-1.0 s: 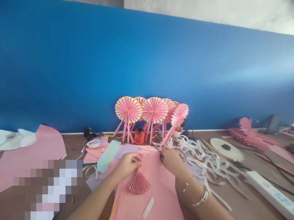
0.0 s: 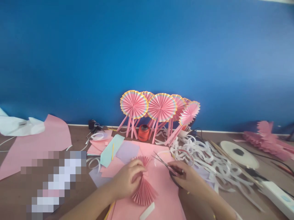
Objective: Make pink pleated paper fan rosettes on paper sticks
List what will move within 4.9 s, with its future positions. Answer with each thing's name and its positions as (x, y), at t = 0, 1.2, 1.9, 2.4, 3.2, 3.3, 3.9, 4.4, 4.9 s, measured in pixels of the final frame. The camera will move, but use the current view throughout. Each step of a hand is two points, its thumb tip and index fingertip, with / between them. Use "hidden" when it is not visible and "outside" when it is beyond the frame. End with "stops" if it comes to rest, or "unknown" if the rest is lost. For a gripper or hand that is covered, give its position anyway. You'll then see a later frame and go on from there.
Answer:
black-handled scissors: (169, 167) (192, 160) (197, 157) (164, 179) (151, 176) (151, 176) (150, 175) (160, 170) (173, 163)
left hand: (139, 177)/(149, 174) (139, 170)/(140, 174) (139, 170)/(140, 174) (139, 169)/(140, 173) (139, 169)/(140, 174) (139, 169)/(140, 174) (139, 169)/(141, 173) (133, 156)/(134, 161) (110, 138)/(110, 141)
right hand: (172, 176)/(166, 167) (193, 161)/(193, 153) (198, 157)/(197, 150) (177, 190)/(164, 186) (159, 184)/(150, 182) (159, 185)/(151, 183) (160, 185)/(149, 182) (171, 181)/(159, 170) (182, 172)/(175, 165)

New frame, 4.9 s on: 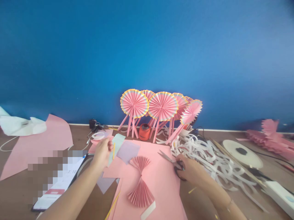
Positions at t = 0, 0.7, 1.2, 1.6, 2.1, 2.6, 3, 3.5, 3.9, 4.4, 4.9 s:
pink pleated paper fan: (141, 177) (143, 179) (137, 160) (137, 157) (139, 154) (137, 164) (141, 172) (136, 159) (134, 159) (134, 159) (136, 163)
black-handled scissors: (174, 163) (180, 169) stops
left hand: (111, 138)/(111, 141) (130, 163)/(146, 158) (138, 161)/(141, 164) (139, 159)/(142, 158) (138, 160)/(140, 155) (140, 160)/(140, 161) (145, 173)/(146, 168) (136, 155)/(137, 158) (135, 154)/(135, 159) (135, 153)/(135, 158) (138, 158)/(137, 162)
right hand: (183, 171)/(177, 164) (153, 167)/(144, 165) (150, 159)/(148, 161) (143, 165)/(139, 164) (150, 157)/(148, 158) (150, 157)/(146, 155) (151, 156)/(154, 159) (149, 160)/(151, 161) (152, 166)/(149, 165) (153, 165)/(149, 163) (155, 161)/(149, 159)

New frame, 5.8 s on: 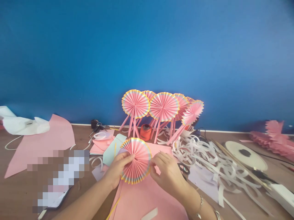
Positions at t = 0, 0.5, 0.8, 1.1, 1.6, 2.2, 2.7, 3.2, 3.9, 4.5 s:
pink pleated paper fan: (135, 159) (139, 166) (137, 160) (135, 160) (135, 161) (134, 160) (136, 161) stops
curled white tape strip: hidden hidden hidden hidden hidden hidden (176, 152) (160, 145) (157, 153) (161, 149)
left hand: (136, 154)/(135, 159) (142, 165)/(142, 160) (139, 159)/(138, 157) (138, 157)/(137, 157) (137, 159)/(132, 153) (132, 157)/(131, 151) (138, 160)/(143, 157) (149, 155)/(153, 142) (139, 145)/(142, 148) (142, 149)/(145, 153)
right hand: (157, 163)/(153, 167) (160, 162)/(156, 163) (158, 163)/(154, 163) (157, 164)/(152, 165) (165, 158)/(159, 155) (187, 159)/(185, 161) (181, 149)/(174, 151) (163, 154)/(163, 157) (160, 159)/(160, 162) (164, 153)/(165, 158)

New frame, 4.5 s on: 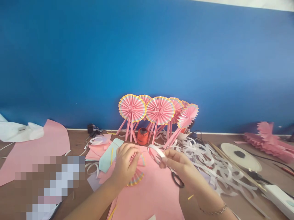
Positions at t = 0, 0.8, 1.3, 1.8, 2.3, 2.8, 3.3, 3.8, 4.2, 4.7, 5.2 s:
pink pleated paper fan: (134, 167) (134, 167) (134, 167) (134, 167) (134, 167) (134, 167) (134, 167) (134, 167) (136, 169) (138, 169) (140, 172)
curled white tape strip: (157, 153) (154, 149) (151, 152) (153, 152) (154, 151) (161, 154) (169, 157) (178, 160) stops
short piece of white tape: hidden hidden hidden hidden hidden (142, 150) hidden hidden hidden hidden (147, 172)
left hand: (139, 154)/(142, 158) (147, 169)/(155, 156) (139, 151)/(140, 155) (140, 153)/(141, 158) (141, 155)/(142, 160) (135, 146)/(136, 149) (137, 155)/(136, 140) (129, 167)/(131, 147) (135, 174)/(141, 157) (138, 171)/(145, 168) (138, 174)/(146, 163)
right hand: (161, 158)/(161, 162) (152, 163)/(154, 166) (156, 160)/(152, 165) (158, 159)/(158, 169) (158, 158)/(160, 170) (169, 158)/(168, 160) (159, 155)/(158, 159) (148, 170)/(144, 159) (154, 161)/(153, 151) (157, 158)/(157, 155) (153, 168)/(154, 173)

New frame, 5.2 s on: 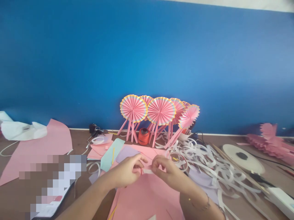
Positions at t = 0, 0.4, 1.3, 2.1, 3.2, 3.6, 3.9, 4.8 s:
pink pleated paper fan: (141, 172) (141, 174) (144, 172) (148, 172) (143, 172) (145, 171) (146, 166) (147, 166)
short piece of white tape: (147, 172) (147, 173) (149, 172) hidden (151, 170) (152, 168) (149, 162) (150, 162)
left hand: (138, 174)/(147, 163) (141, 176)/(148, 166) (147, 171)/(150, 164) (142, 172)/(149, 174) (146, 172)/(143, 177) (146, 170)/(146, 177) (146, 166)/(145, 173) (144, 174)/(144, 177)
right hand: (154, 168)/(155, 173) (153, 168)/(154, 175) (155, 167)/(158, 172) (150, 176)/(154, 178) (156, 167)/(153, 169) (158, 164)/(155, 166) (155, 163)/(151, 165) (151, 168)/(149, 174)

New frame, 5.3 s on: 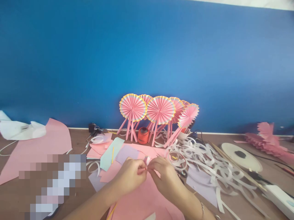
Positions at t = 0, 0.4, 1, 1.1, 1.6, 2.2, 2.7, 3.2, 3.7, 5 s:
pink pleated paper fan: (146, 164) (145, 163) (146, 163) (146, 163) (148, 162) (142, 158) (140, 158) (141, 157) (141, 158) (141, 170)
left hand: (143, 172)/(143, 177) (143, 173)/(142, 179) (141, 172)/(140, 177) (140, 172)/(140, 177) (142, 173)/(140, 179) (142, 162)/(141, 167) (143, 154)/(145, 158) (144, 154)/(143, 153) (144, 153)/(143, 157) (146, 170)/(140, 174)
right hand: (152, 168)/(148, 173) (154, 170)/(149, 175) (153, 170)/(149, 174) (153, 169)/(148, 174) (153, 172)/(151, 177) (176, 149)/(175, 153) (176, 152)/(175, 157) (158, 168)/(151, 163) (161, 161)/(157, 165) (159, 158)/(157, 162)

